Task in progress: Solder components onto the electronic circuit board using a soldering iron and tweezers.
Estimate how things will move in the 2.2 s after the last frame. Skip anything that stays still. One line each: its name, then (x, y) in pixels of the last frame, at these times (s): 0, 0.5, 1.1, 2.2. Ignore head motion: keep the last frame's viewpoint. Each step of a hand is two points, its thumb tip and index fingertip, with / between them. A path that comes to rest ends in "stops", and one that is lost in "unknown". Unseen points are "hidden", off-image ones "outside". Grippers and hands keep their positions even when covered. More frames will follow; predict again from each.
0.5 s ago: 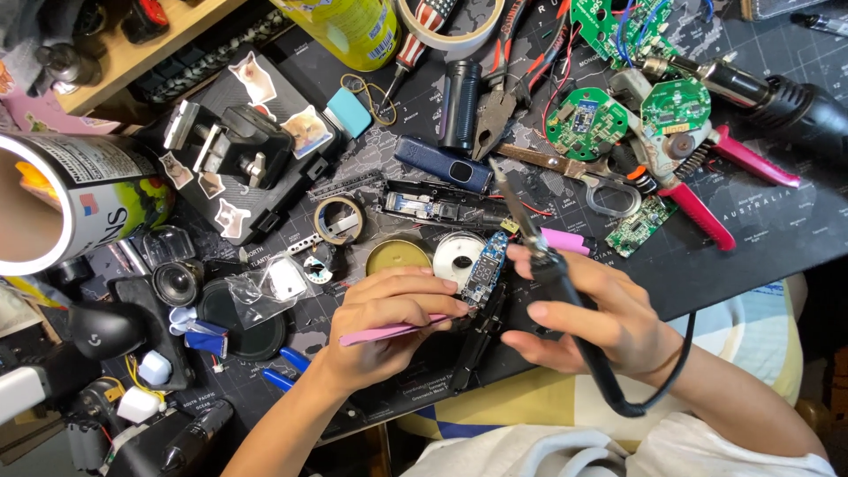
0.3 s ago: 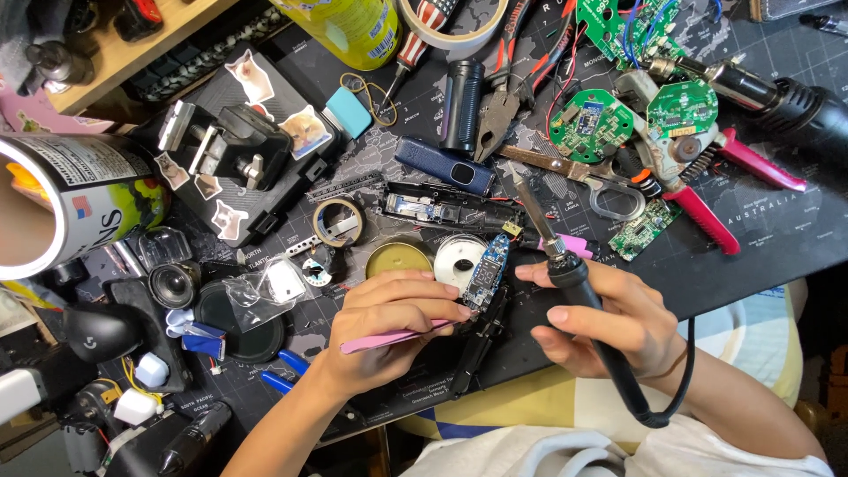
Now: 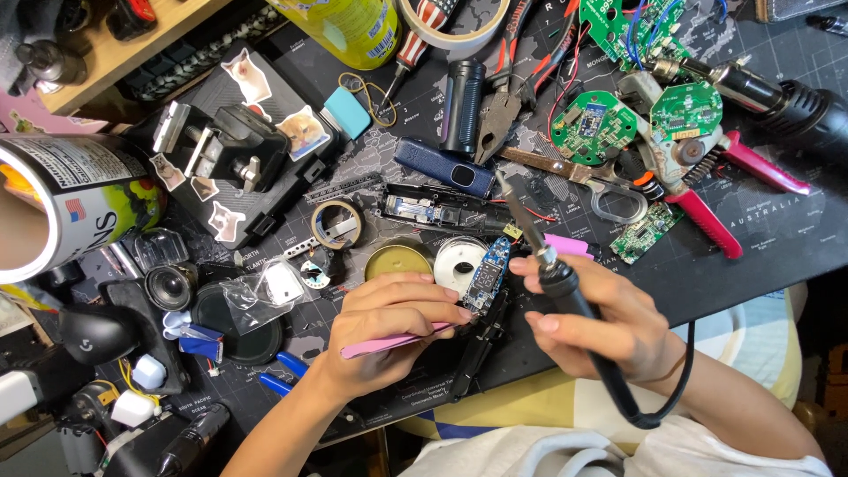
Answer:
black soldering iron: (566, 291) (520, 308) (527, 313) (641, 345)
small blue circuit board: (488, 277) (474, 279) (470, 280) (474, 273)
left hand: (452, 327)/(434, 339) (439, 328)/(416, 336) stops
right hand: (535, 320)/(544, 322) (503, 324)/(505, 338) (506, 325)/(514, 337) (660, 373)/(654, 348)

